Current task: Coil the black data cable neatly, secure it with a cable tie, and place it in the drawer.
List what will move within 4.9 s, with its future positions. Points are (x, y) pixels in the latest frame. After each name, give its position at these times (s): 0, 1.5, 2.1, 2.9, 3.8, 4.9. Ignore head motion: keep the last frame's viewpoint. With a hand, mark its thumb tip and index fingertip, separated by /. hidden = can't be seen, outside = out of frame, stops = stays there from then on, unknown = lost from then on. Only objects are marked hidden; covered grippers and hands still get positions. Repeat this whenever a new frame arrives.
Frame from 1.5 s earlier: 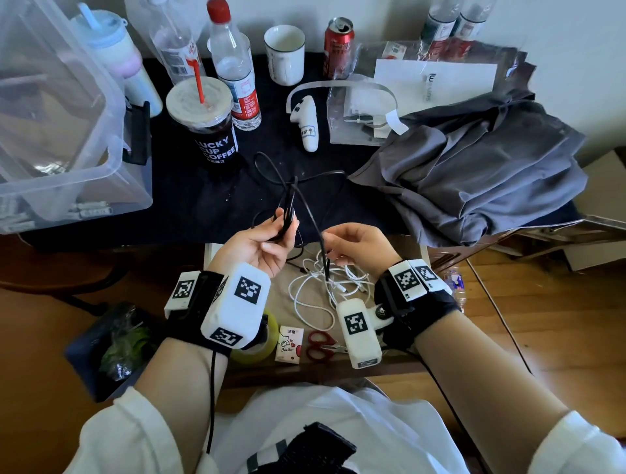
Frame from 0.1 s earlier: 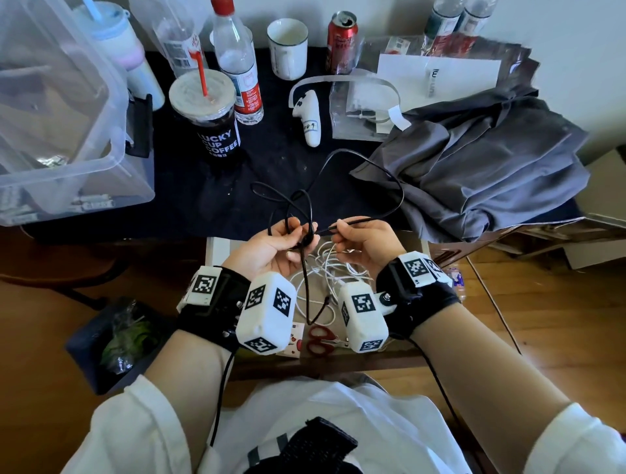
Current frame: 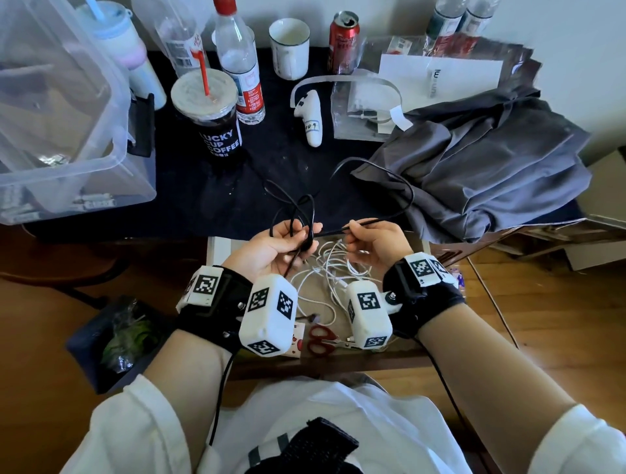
black data cable: (306, 213) (296, 230) (295, 228) (297, 222) (318, 211) (326, 230)
left hand: (302, 235)/(299, 228) (278, 250)/(273, 241) (282, 238)/(288, 217) (269, 212)/(280, 205) (300, 217)/(308, 201) (285, 235)/(277, 210)
right hand: (349, 222)/(347, 230) (375, 236)/(376, 240) (350, 279)/(349, 281) (358, 215)/(352, 223) (353, 223)/(342, 217) (345, 188)/(347, 202)

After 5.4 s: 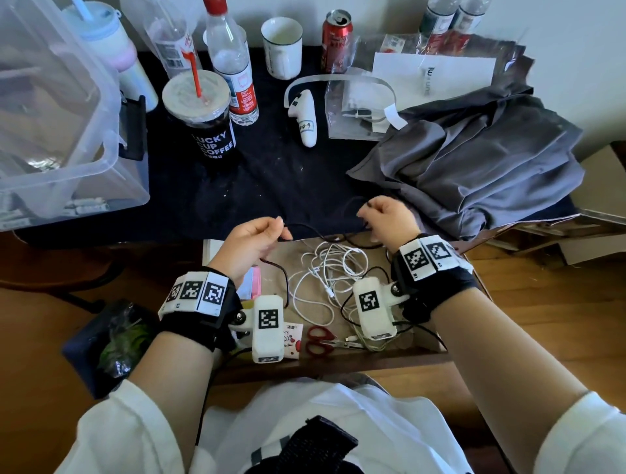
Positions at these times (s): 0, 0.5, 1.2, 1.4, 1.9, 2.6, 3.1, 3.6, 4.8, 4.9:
black data cable: (328, 237) (336, 235) (325, 251) (331, 250) (313, 219) (295, 251) (305, 258) (327, 236) (308, 208) (309, 203)
left hand: (283, 216)/(289, 238) (299, 216)/(314, 222) (302, 224)/(311, 241) (298, 232)/(307, 253) (277, 191)/(290, 168) (277, 197)/(287, 190) (304, 224)/(319, 223) (303, 213)/(312, 231) (242, 175)/(249, 169) (242, 176)/(248, 170)
right hand: (366, 213)/(358, 212) (335, 207)/(335, 215) (310, 233)/(307, 221) (341, 200)/(340, 198) (331, 230)/(320, 222) (307, 264)/(305, 262) (307, 263)/(321, 243) (340, 200)/(338, 202) (331, 227)/(326, 233) (339, 218)/(329, 224)

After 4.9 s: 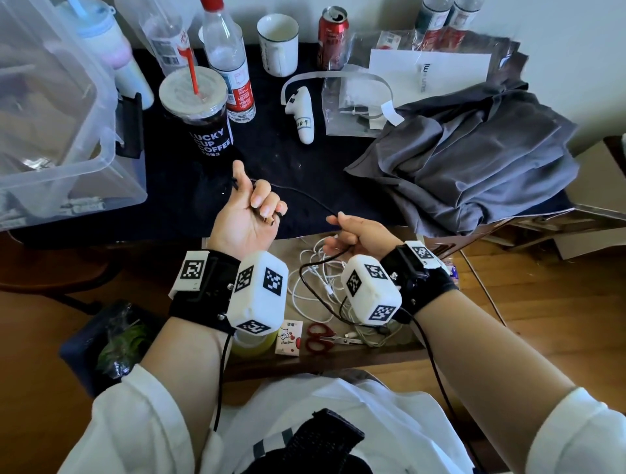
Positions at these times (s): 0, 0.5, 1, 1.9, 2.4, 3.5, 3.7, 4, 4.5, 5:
black data cable: (308, 198) (270, 212) (291, 234) (298, 210) (286, 221) (325, 220) (326, 223) (325, 220) (285, 210) (312, 239)
left hand: (241, 173)/(247, 166) (265, 176)/(261, 146) (296, 214)/(279, 188) (290, 181)/(309, 182) (284, 190)/(295, 182) (308, 192)/(313, 220) (309, 186)/(319, 205) (306, 184)/(320, 200) (295, 189)/(309, 192) (313, 202)/(328, 258)
right hand: (338, 214)/(328, 220) (305, 261)/(307, 263) (297, 244)/(291, 240) (330, 222)/(320, 220) (310, 248)/(304, 247) (333, 206)/(322, 204) (323, 204)/(314, 220) (323, 217)/(315, 227) (300, 253)/(293, 257) (307, 239)/(324, 229)

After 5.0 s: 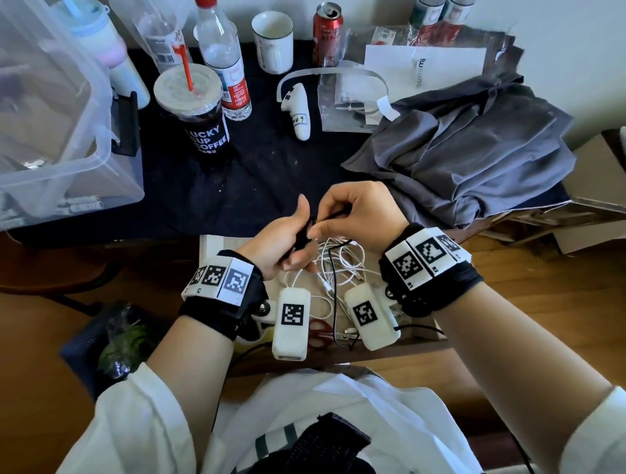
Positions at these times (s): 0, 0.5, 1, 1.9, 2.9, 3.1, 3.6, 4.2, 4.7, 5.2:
black data cable: (308, 233) (323, 222) (282, 197) (311, 222) (290, 193) (299, 208) (306, 230) (299, 195) (294, 209) (319, 226)
left hand: (308, 195)/(324, 252) (321, 194)/(318, 224) (276, 154)/(300, 157) (307, 180)/(327, 238) (297, 163)/(307, 143) (319, 196)/(331, 183) (315, 193)/(340, 249) (287, 169)/(324, 163) (313, 190)/(323, 178) (317, 180)/(342, 238)
right hand: (303, 232)/(320, 222) (328, 185)/(342, 196) (298, 234)/(293, 238) (332, 192)/(336, 189) (304, 242)/(316, 253) (307, 246)/(312, 241) (318, 216)/(333, 212) (326, 219)/(313, 219) (311, 247)/(304, 247) (309, 221)/(334, 195)

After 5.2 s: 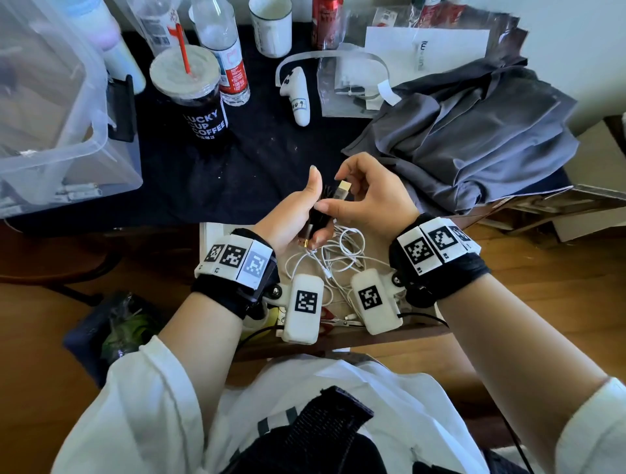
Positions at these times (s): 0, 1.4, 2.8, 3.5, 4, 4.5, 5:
black data cable: (321, 210) (352, 202) (326, 210) (276, 263) (285, 265) (269, 271) (263, 273)
tangled white cables: (335, 256) (335, 256) (335, 256) (335, 256) (335, 256) (335, 256) (327, 240)
left hand: (319, 164)/(344, 223) (345, 160)/(380, 188) (355, 236)/(345, 239) (294, 274)/(289, 276) (302, 277)/(298, 280) (288, 278)/(282, 284) (281, 278)/(274, 284)
right hand: (310, 204)/(336, 178) (335, 167)/(351, 182) (304, 201)/(312, 199) (358, 260)/(360, 251) (384, 286)/(387, 296) (323, 255)/(320, 260) (324, 275)/(317, 267)

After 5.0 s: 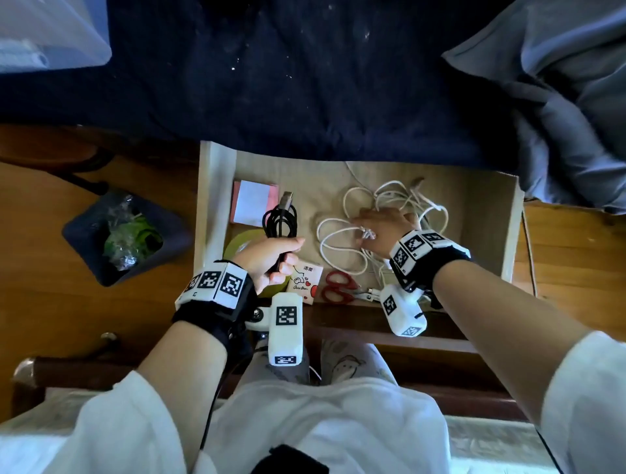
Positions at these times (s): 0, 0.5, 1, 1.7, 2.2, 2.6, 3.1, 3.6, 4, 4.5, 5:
black data cable: (280, 230) (263, 232) (267, 227) (311, 175) (313, 147) (327, 129) (338, 136) (376, 173) (381, 174) (332, 135) (323, 143)
white cable tie: (356, 177) (349, 184) (341, 194) (400, 211) (355, 245) (360, 233) (402, 189) (405, 182) (394, 190) (377, 175) (377, 144)
tangled white cables: (386, 217) (379, 244) stops
left hand: (303, 239)/(292, 249) (286, 242)/(278, 249) (292, 239)/(282, 245) (344, 185)/(349, 201) (353, 161)/(344, 174) (363, 152)/(364, 164) (375, 161)/(370, 178) (406, 212)/(407, 219) (404, 207)/(387, 203) (361, 142)/(373, 161) (350, 162)/(370, 173)
right hand: (358, 237)/(350, 222) (344, 206)/(354, 179) (344, 224)/(338, 216) (373, 221)/(384, 217) (366, 220)/(346, 206) (363, 205)/(357, 213) (394, 181)/(399, 191) (394, 172)/(393, 183) (380, 190)/(366, 189) (366, 204)/(375, 167) (411, 138)/(388, 105)

